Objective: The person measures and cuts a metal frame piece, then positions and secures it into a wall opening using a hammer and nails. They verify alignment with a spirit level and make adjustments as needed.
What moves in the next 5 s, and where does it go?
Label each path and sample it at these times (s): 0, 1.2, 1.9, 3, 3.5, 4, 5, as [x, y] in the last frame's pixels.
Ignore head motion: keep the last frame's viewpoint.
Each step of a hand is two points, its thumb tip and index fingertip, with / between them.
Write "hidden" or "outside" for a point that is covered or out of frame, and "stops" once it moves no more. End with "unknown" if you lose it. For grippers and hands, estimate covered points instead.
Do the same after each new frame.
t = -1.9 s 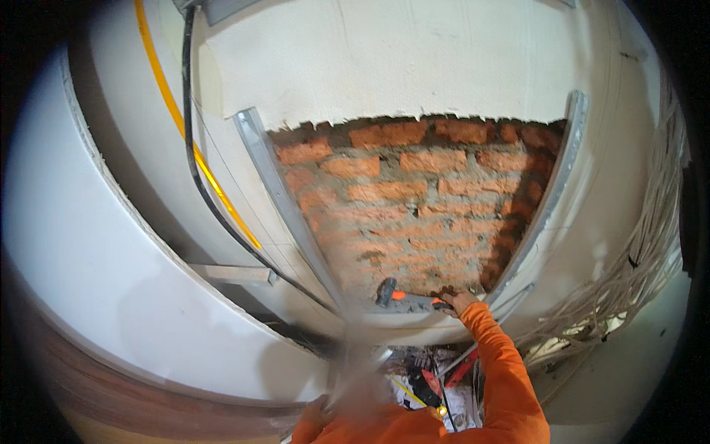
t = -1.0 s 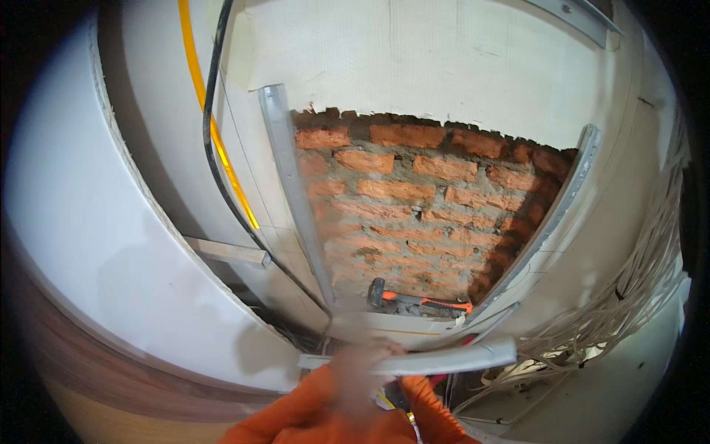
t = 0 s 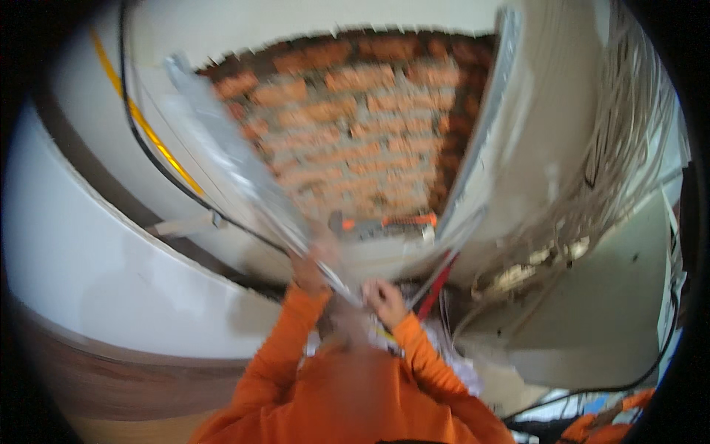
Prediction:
hammer with orange and black handle: [377, 222] [377, 222] [377, 222] [377, 222] [380, 222] [379, 256] [396, 307]
silver metal frame piece: [277, 216] [265, 259] [251, 256] [286, 257] [211, 276] [207, 253] [230, 230]
left hand: [317, 252]/[315, 231] [218, 242]/[223, 199] [203, 246]/[242, 195] [253, 237]/[278, 241] [236, 291]/[236, 268] [181, 261]/[194, 220] [202, 216]/[204, 183]
right hand: [367, 290]/[364, 290] [367, 323]/[357, 321] [380, 288]/[385, 279] [369, 340]/[371, 316] [363, 229]/[364, 215] [380, 256]/[377, 269] [393, 315]/[396, 316]

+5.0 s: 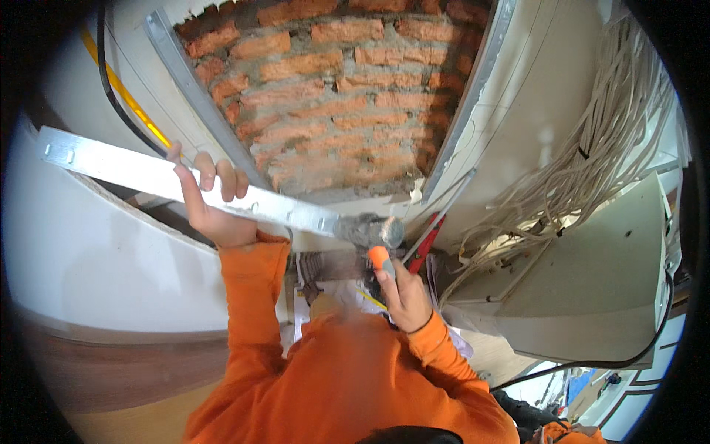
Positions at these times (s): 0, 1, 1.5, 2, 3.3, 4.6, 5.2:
hammer with orange and black handle: [385, 266] [396, 212] [385, 195] [380, 184] stops
silver metal frame piece: [205, 186] [208, 179] [217, 231] [205, 224] [220, 173] [311, 27] outside
left hand: [176, 173]/[179, 139] [177, 166]/[190, 160] [216, 214]/[200, 210] [196, 209]/[175, 203] [231, 191]/[235, 172] [306, 8]/[275, 10] outside
right hand: [381, 275]/[385, 276] [396, 223]/[400, 226] [369, 200]/[376, 186] [350, 196]/[355, 197] [406, 270]/[399, 271] [423, 279]/[419, 281] [419, 276]/[413, 279]

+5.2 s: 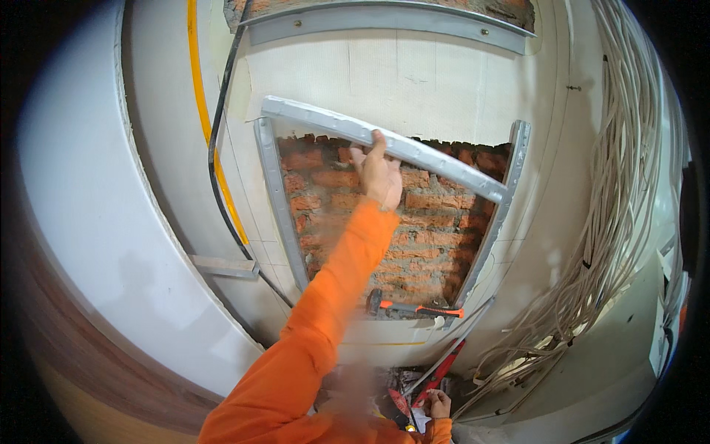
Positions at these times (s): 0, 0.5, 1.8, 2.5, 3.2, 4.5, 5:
silver metal frame piece: [388, 144] [395, 135] [395, 139] [390, 137] [364, 127] stops
left hand: [378, 133]/[365, 130] [393, 131]/[372, 135] [389, 135]/[358, 145] [393, 130]/[385, 133] [340, 126]/[349, 142] [338, 137]/[351, 136] [337, 136]/[350, 139]
right hand: [433, 390]/[427, 392] [435, 391]/[431, 391] [437, 392]/[437, 386] [476, 157]/[480, 124] [487, 155]/[483, 128] [500, 152]/[494, 128] [482, 150]/[484, 127]

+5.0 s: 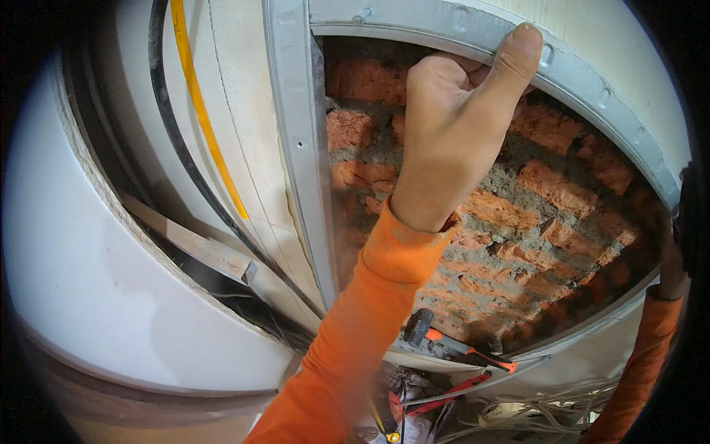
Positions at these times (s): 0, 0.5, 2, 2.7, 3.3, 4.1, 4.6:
silver metal frame piece: [527, 53] [530, 54] [595, 124] [580, 109] [589, 120] [566, 102] [572, 105]
left hand: [535, 36]/[549, 67] [527, 44]/[538, 63] [379, 60]/[365, 21] [375, 40]/[361, 19] [410, 26]/[379, 23] [445, 17]/[401, 37] [444, 21]/[397, 38]
right hand: [664, 203]/[682, 174] [665, 209]/[681, 179] [644, 209]/[663, 158] [636, 196]/[656, 145] [651, 207]/[667, 166] stops

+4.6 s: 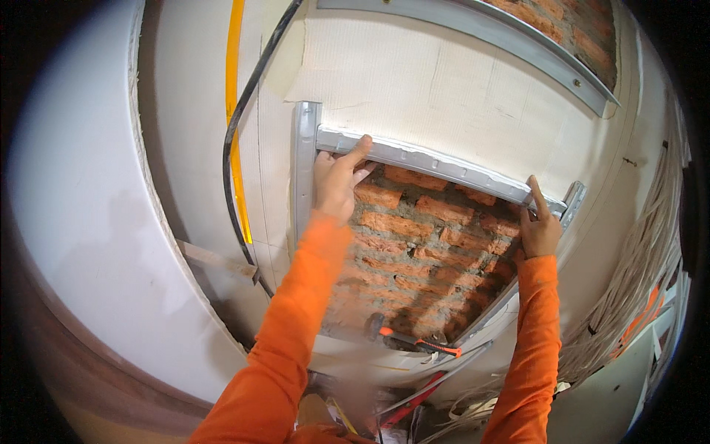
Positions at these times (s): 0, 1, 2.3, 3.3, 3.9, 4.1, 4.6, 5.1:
silver metal frame piece: [438, 164] [439, 165] [440, 165] [459, 165] [451, 153] [447, 148] [463, 164] [464, 154]
left hand: [369, 140]/[348, 139] [368, 140]/[350, 142] [368, 140]/[352, 139] [351, 147]/[339, 129] [327, 131]/[327, 109] [326, 127]/[323, 107] [340, 124]/[337, 125] [331, 113]/[333, 118]
right hand: [522, 208]/[534, 178] [522, 207]/[535, 177] [519, 207]/[532, 177] [517, 199]/[522, 172] [509, 196]/[514, 173] [507, 193]/[512, 170] [522, 201]/[526, 173] [505, 199]/[527, 164]

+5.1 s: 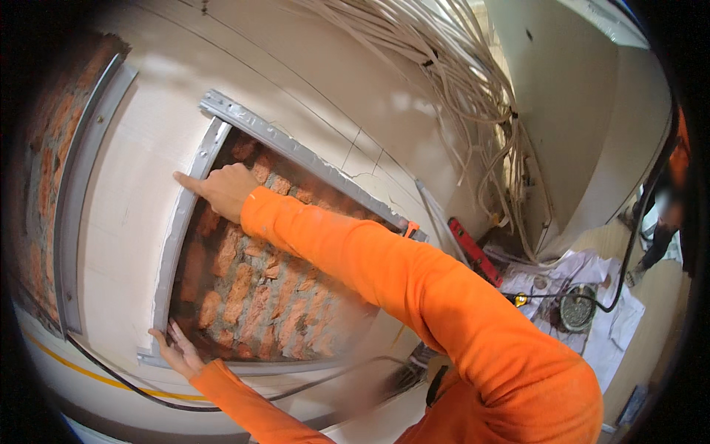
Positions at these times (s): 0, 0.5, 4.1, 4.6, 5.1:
silver metal frame piece: [177, 228] [166, 225] [112, 313] [106, 291] [181, 260]
left hand: [148, 332]/[157, 320] [143, 338]/[149, 331] [151, 353]/[138, 351] [157, 354]/[140, 345] [165, 356]/[145, 345]

